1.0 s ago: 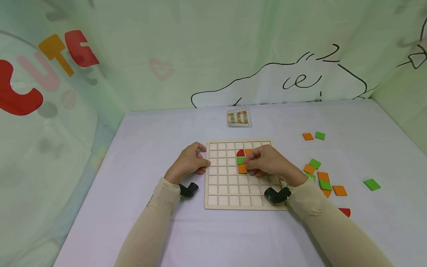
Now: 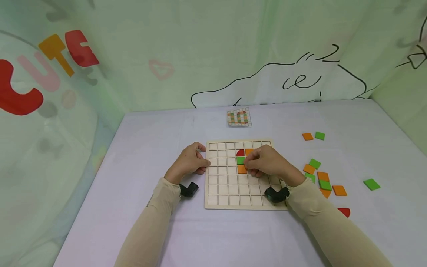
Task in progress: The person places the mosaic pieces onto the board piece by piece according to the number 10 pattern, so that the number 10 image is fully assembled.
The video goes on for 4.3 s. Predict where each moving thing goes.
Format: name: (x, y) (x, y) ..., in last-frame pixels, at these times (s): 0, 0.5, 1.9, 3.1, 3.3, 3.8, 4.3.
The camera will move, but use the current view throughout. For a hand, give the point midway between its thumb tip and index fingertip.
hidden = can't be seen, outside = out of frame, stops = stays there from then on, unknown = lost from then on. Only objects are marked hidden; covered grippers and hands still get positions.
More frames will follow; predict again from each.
green square tile: (320, 136) (320, 136) (318, 136) (283, 160) (275, 165) (267, 176) (264, 178)
right hand: (254, 166) (272, 150) (328, 139) (294, 156) (286, 161) (278, 172) (276, 175)

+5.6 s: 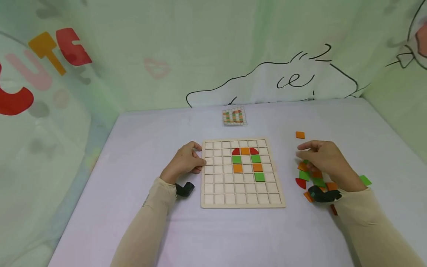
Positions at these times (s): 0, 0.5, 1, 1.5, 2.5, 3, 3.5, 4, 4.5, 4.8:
green square tile: hidden (308, 161) (304, 160) (281, 163) (247, 172) (242, 175) (240, 177) stops
right hand: (305, 152) (318, 162) (315, 159) (291, 160) (258, 168) (253, 171) (252, 173) (251, 173) (275, 163) (304, 163)

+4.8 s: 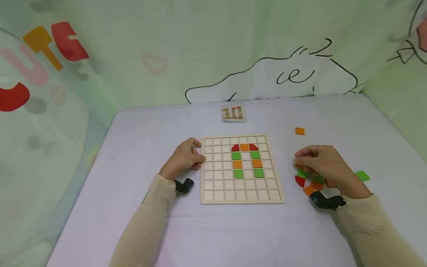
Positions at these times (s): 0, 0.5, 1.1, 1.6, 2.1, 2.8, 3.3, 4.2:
orange square tile: (315, 169) (315, 169) (312, 169) (311, 169) (287, 168) (259, 177) (253, 181) (250, 183)
right hand: (303, 158) (322, 167) (322, 171) (317, 165) (297, 165) (271, 173) (264, 178) (261, 180)

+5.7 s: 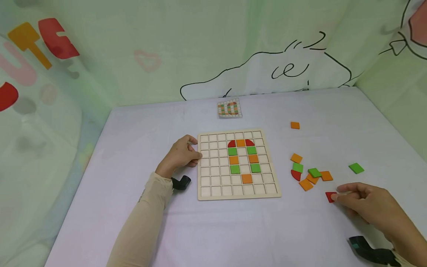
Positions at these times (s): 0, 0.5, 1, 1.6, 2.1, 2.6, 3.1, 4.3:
red quarter-circle tile: (331, 197) (330, 196) (309, 192) (278, 179) (266, 176) (259, 177) stops
right hand: (343, 191) (337, 194) (317, 188) (290, 174) (277, 172) (270, 173) (269, 174) (304, 167)

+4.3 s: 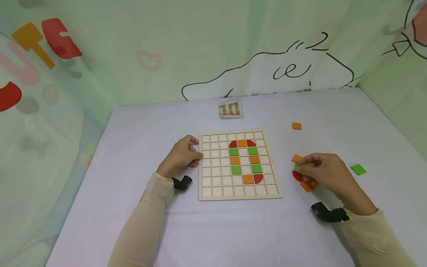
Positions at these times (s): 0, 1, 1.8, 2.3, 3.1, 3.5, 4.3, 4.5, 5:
red quarter-circle tile: (297, 176) (290, 174) (254, 176) (242, 176) (238, 179) stops
right hand: (305, 168) (297, 176) (264, 173) (252, 175) (249, 176) (249, 175) (305, 129) (307, 125) (304, 127)

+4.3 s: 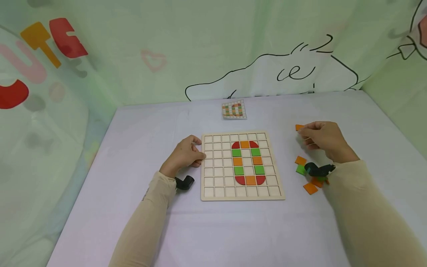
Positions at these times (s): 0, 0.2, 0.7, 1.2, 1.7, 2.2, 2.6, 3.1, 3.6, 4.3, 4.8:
orange square tile: (300, 128) (299, 128) (297, 126) (294, 126) (282, 127) (254, 129) (229, 138) (212, 145) (209, 146) stops
right hand: (308, 131) (310, 127) (307, 129) (305, 129) (294, 125) (266, 125) (241, 134) (223, 140) (220, 142) (235, 138) (306, 150)

